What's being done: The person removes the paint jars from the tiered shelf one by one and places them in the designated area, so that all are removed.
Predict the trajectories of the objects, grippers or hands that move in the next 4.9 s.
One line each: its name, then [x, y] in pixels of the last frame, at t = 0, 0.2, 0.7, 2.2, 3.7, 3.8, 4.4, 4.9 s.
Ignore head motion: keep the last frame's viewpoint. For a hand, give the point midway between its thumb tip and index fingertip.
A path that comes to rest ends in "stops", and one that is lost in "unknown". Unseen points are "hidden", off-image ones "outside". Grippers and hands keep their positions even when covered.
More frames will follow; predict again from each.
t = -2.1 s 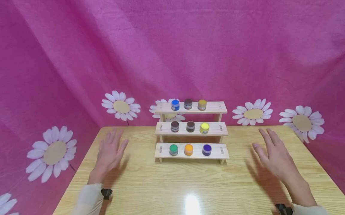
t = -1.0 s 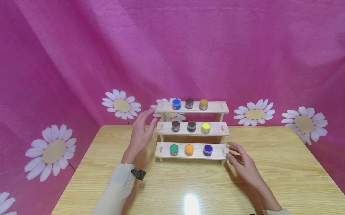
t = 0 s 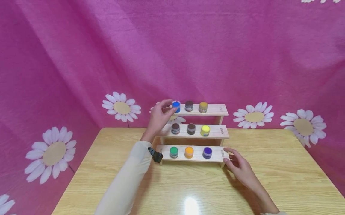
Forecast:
blue paint jar: [176, 107] [176, 107] [176, 107] [157, 127] [145, 147] stops
left hand: [177, 104] [178, 104] [179, 105] [160, 125] [148, 144] [149, 145] [149, 146] [148, 142]

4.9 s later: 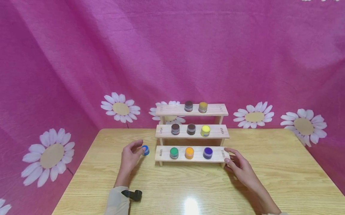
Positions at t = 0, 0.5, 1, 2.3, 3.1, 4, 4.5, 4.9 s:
dark brown paint jar: [188, 106] [188, 106] [188, 106] [188, 106] [183, 108] [167, 125] [154, 134] [145, 140]
left hand: [148, 143] [156, 133] [172, 119] [191, 103] [186, 106] [171, 123] [159, 131] [149, 138]

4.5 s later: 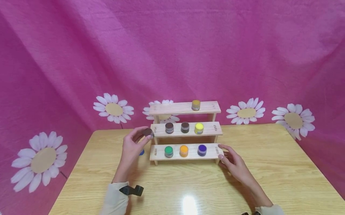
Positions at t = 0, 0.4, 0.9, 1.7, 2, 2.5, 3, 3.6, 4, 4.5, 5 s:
dark brown paint jar: [148, 133] [139, 140] [128, 144] [127, 150] stops
left hand: [153, 131] [143, 138] [132, 141] [132, 147] [132, 147] [132, 146] [133, 139] [149, 131] [166, 122] [181, 112] [191, 107]

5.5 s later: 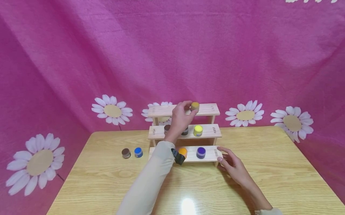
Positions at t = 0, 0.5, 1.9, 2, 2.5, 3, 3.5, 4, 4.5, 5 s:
ochre paint jar: [195, 107] [195, 107] [173, 121] [170, 123] [156, 133] [136, 140] [121, 144] [112, 148] [113, 154] [113, 155]
left hand: [196, 106] [196, 105] [175, 119] [172, 121] [159, 131] [139, 138] [125, 141] [117, 145] [117, 150] [117, 151]

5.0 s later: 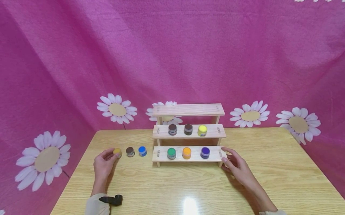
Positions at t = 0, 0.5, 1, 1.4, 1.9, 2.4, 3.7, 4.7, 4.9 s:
dark brown paint jar: [172, 130] [172, 130] [172, 130] [172, 130] [172, 130] [172, 130] [169, 130] [149, 146] [146, 150]
left hand: [121, 150] [121, 149] [125, 142] [138, 139] [156, 136] [169, 128] [171, 127] [153, 143] [150, 147]

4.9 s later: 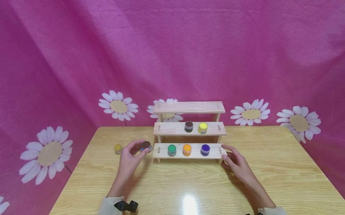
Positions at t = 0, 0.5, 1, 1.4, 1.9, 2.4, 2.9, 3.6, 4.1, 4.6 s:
dark brown paint jar: [147, 146] [142, 155] [140, 158] stops
left hand: [150, 144] [146, 151] [144, 155] [146, 156] [146, 155] [151, 147] [169, 140] [185, 127] [190, 124] [191, 124]

